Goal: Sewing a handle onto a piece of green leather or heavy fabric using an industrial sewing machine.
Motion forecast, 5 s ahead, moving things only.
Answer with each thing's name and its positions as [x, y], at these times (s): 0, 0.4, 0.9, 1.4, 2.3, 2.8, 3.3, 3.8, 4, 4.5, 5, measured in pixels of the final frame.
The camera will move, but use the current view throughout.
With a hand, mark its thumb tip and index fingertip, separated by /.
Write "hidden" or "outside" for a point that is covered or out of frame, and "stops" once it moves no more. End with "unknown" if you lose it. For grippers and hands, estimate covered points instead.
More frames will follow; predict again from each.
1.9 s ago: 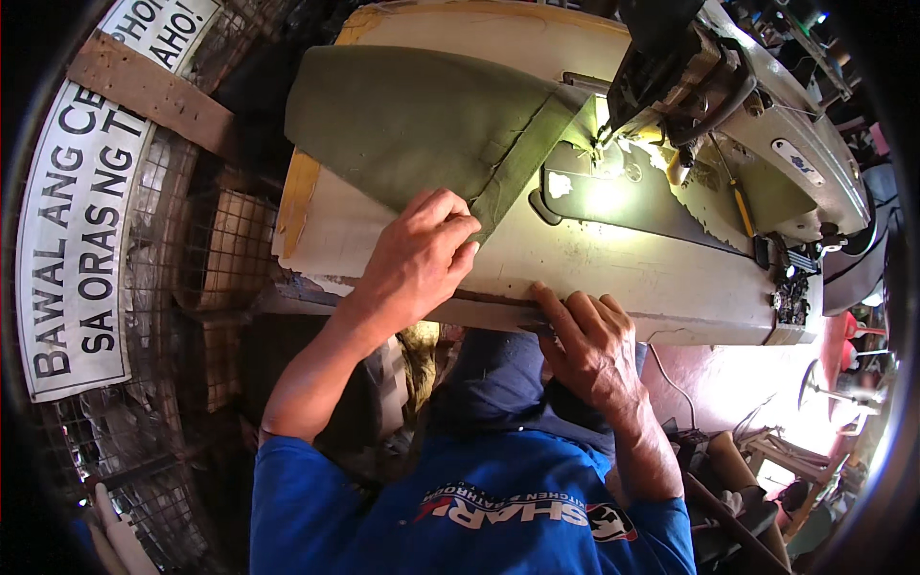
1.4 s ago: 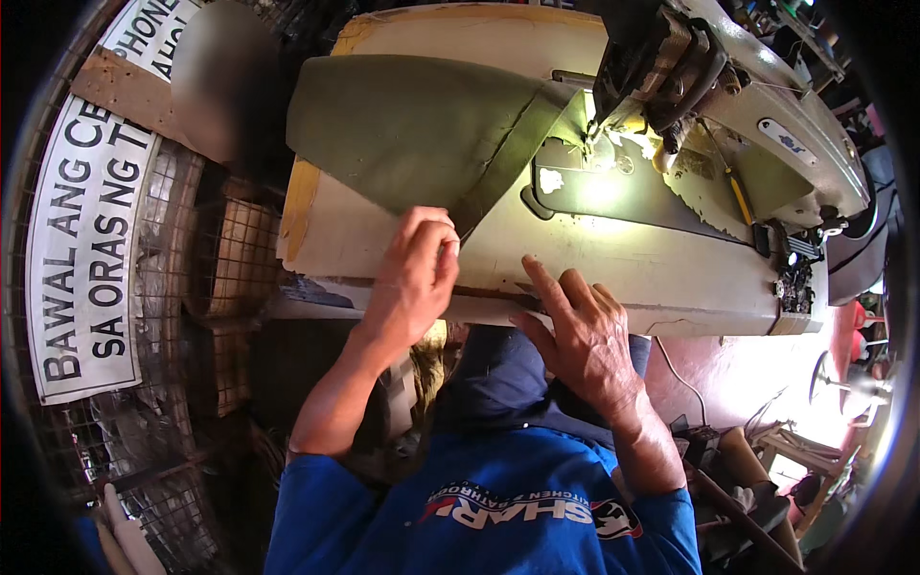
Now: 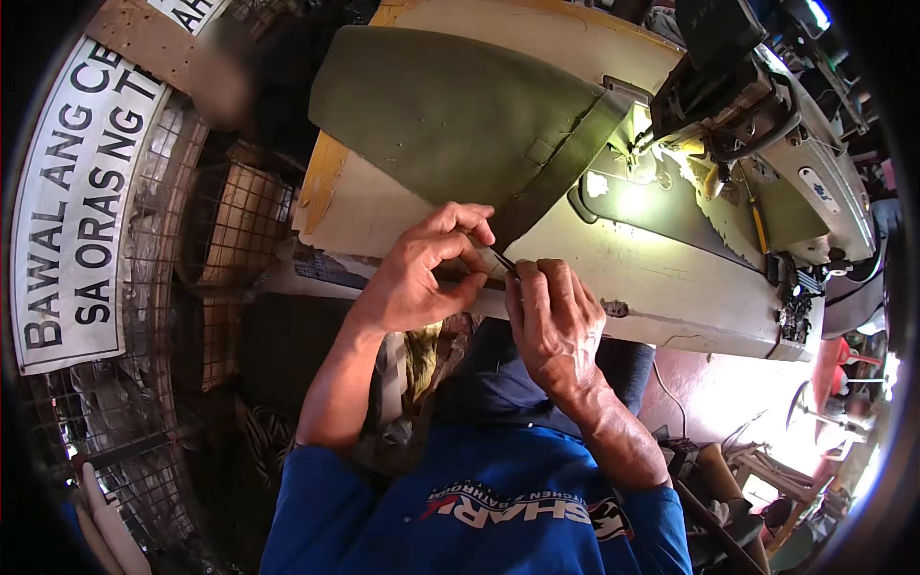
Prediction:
green fabric panel with striped handle: [460, 122] [460, 118] [467, 121] [467, 111] [486, 61] stops
dark thread snips: [505, 263] [503, 282] [652, 269] [754, 280] [766, 285] hidden hidden hidden hidden hidden hidden
left hand: [474, 280]/[476, 275] [474, 282]/[475, 277] [414, 400]/[407, 393] [488, 235]/[493, 211] [532, 347]/[538, 322] [471, 357]/[456, 333] [350, 349]/[336, 343] [287, 349]/[273, 345] [275, 350]/[261, 346] [265, 364]/[254, 357] [247, 369]/[244, 365]
right hand: [518, 292]/[525, 266] [522, 295]/[535, 271] [639, 270]/[658, 250] [740, 275]/[750, 264] [762, 270]/[768, 259] [774, 246]/[780, 241] [778, 246]/[781, 242] [780, 246]/[785, 241] [789, 252]/[795, 249] stops

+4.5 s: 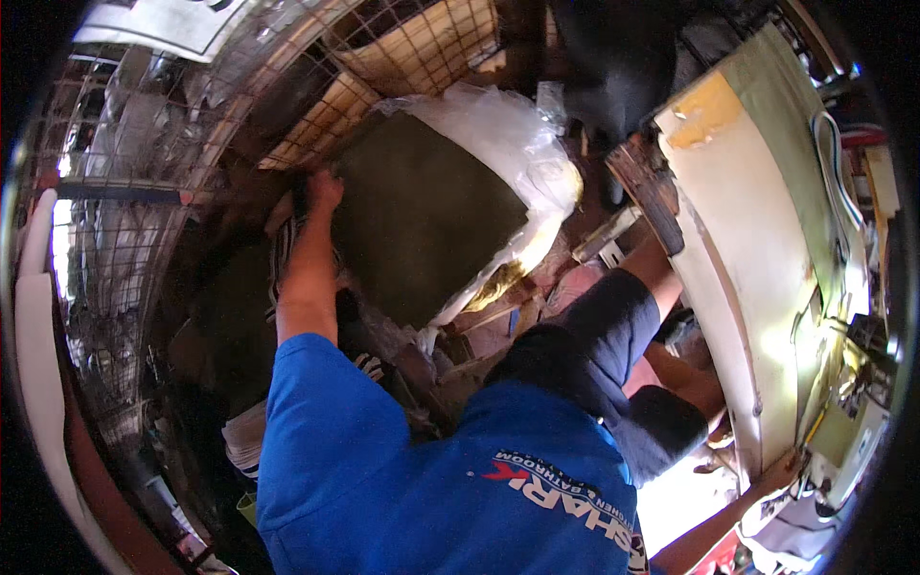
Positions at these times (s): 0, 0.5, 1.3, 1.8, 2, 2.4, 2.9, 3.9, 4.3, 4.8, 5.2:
plain green fabric panel: [424, 213] [412, 217] hidden [801, 510] hidden [744, 293] [727, 291] [722, 281] [729, 274] [775, 301] [807, 335]
left hand: [336, 180]/[328, 166] [321, 174]/[319, 167] [446, 285]/[443, 244] [577, 443]/[599, 413] unknown
right hand: [795, 447]/[798, 449] [794, 445]/[797, 446] [743, 403]/[796, 390] [687, 523]/[710, 508] [688, 526]/[712, 510] [705, 412]/[708, 394] [686, 418]/[695, 405] [727, 419]/[753, 395] [781, 403]/[794, 371] [762, 394]/[795, 363] [801, 351]/[800, 345]

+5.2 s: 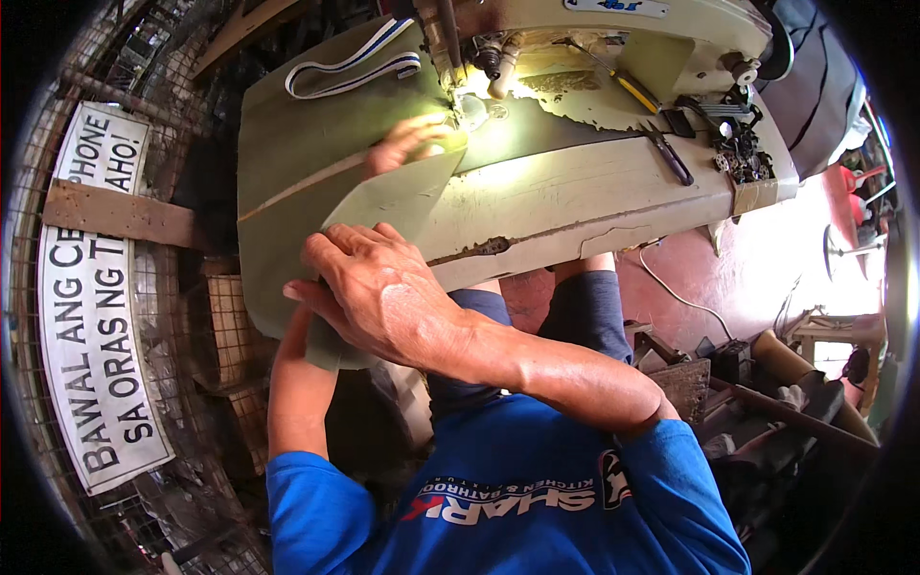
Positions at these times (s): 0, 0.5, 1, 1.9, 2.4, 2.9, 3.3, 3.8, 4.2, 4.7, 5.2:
plain green fabric panel: [352, 230] [354, 231] [348, 267] [348, 281] [351, 279] [369, 281] [391, 278] [381, 260] [364, 250] [366, 261] [386, 246]
left hand: [427, 151]/[437, 134] [388, 188]/[395, 175] [363, 190]/[372, 162] [357, 204]/[357, 204] [365, 214]/[364, 203] [391, 222]/[393, 195] [448, 214]/[438, 197] [397, 196]/[389, 162] [395, 190]/[392, 158] [405, 201]/[405, 167] [439, 187]/[438, 153]
right hand: [295, 302]/[320, 276] [308, 305]/[306, 269] [409, 181]/[379, 157] [400, 171]/[400, 168] [408, 179]/[403, 170] [428, 179]/[411, 157] [488, 198]/[471, 178] [501, 186]/[476, 158] [492, 214]/[475, 164] [476, 233]/[449, 226] [567, 228]/[572, 206]

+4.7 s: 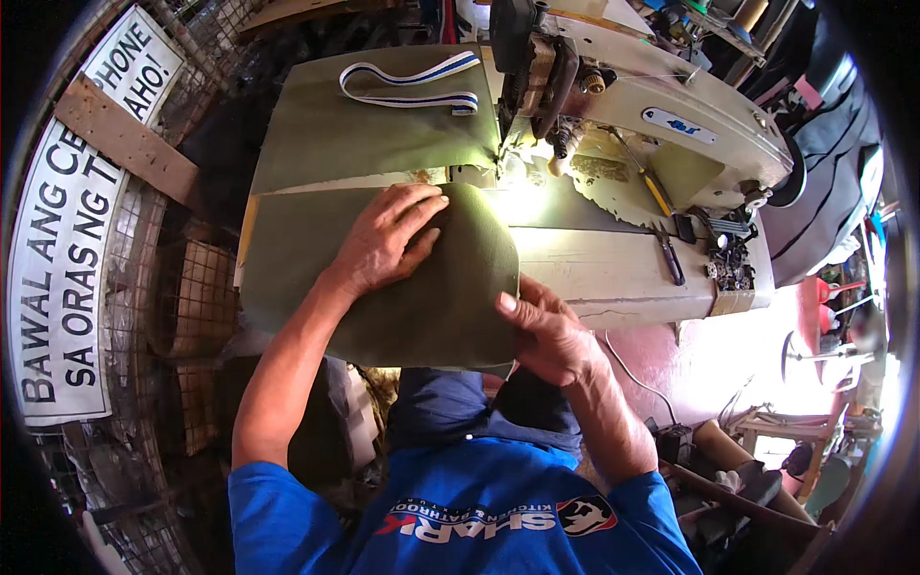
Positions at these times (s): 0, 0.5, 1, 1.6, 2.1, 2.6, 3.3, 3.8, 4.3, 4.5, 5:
plain green fabric panel: [385, 280] [400, 270] [402, 269] [397, 280] [400, 257] [408, 258] [400, 261] [426, 321] [431, 283] [432, 276] [403, 268]
left hand: [434, 234]/[446, 202] [466, 229]/[476, 198] [462, 222]/[466, 189] [454, 219]/[447, 183] [471, 192]/[467, 168] [476, 202]/[470, 161] [475, 229]/[480, 192] [530, 315]/[533, 289] [486, 281]/[489, 245] [488, 257]/[479, 219] [493, 254]/[503, 210]
right hand: [508, 289]/[473, 272] [572, 300]/[582, 282] [525, 273]/[547, 240] [524, 282]/[532, 253] [534, 271]/[533, 251] [533, 240]/[545, 248] [531, 241]/[544, 228] [536, 264]/[547, 244] [537, 260]/[545, 244] [540, 256]/[545, 244] [519, 270]/[527, 250]

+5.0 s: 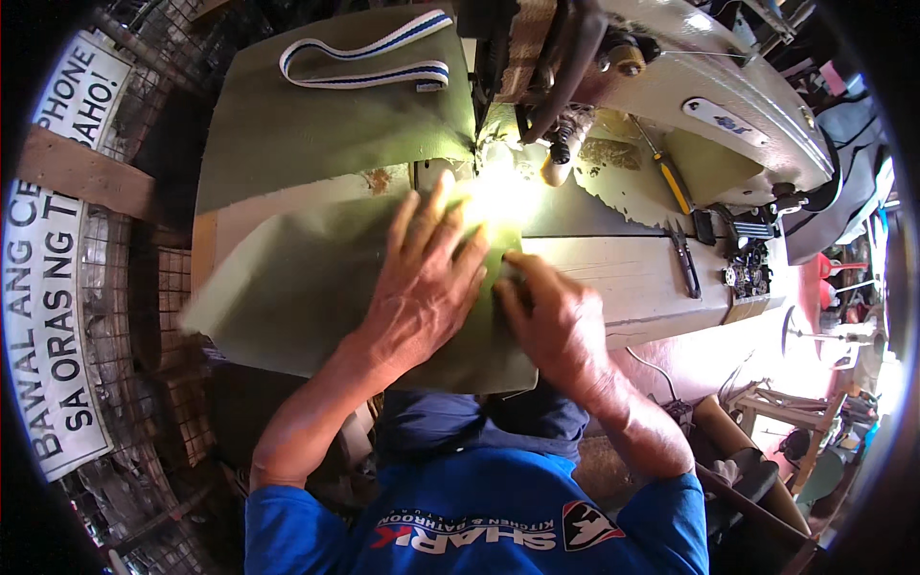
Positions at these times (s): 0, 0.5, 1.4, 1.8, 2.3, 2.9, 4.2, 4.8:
plain green fabric panel: [367, 295] [349, 295] [345, 281] [340, 288] [337, 284] [339, 288] [350, 275] [350, 275]
left hand: [475, 269]/[486, 216] [471, 266]/[474, 213] [469, 243]/[482, 192] [467, 238]/[485, 185] [478, 242]/[486, 192] [452, 178]/[465, 154] [472, 121]/[483, 100] [475, 108]/[486, 84]
right hand: [507, 288]/[517, 263] [716, 255]/[722, 231] [487, 294]/[492, 241] [487, 292]/[491, 243] [495, 289]/[496, 241] [841, 141]/[846, 121] [832, 197]/[833, 191] [818, 214]/[834, 196]

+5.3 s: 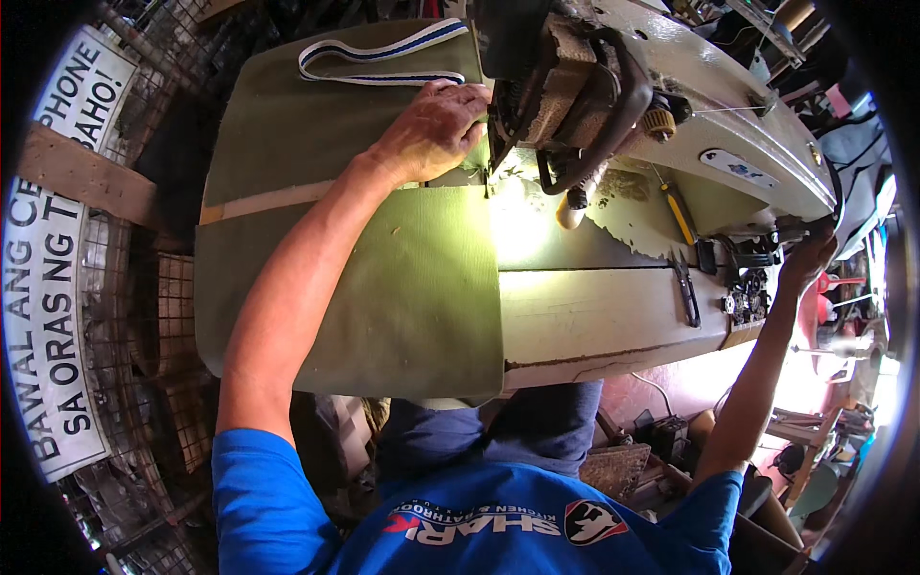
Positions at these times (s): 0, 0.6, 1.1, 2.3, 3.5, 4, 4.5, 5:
dark thread snips: [686, 290] [686, 290] [686, 290] [671, 246] hidden hidden [635, 185] [538, 124]
black sewing machine handwheel: [831, 204] [833, 200] [817, 213] [817, 213] [841, 217] [817, 212] [813, 206] hidden
left hand: [480, 128]/[491, 102] [472, 111]/[479, 92] [472, 105]/[475, 86] [495, 141]/[477, 102] [506, 143]/[487, 85] [498, 147]/[479, 90] [495, 147]/[477, 88] [506, 145]/[476, 85]
right hand: [830, 225]/[822, 218] [830, 204]/[831, 191] [826, 233]/[844, 222] [684, 254]/[684, 232] [835, 222]/[842, 218] [799, 229]/[802, 220] [617, 231]/[623, 198] [618, 183]/[613, 163]

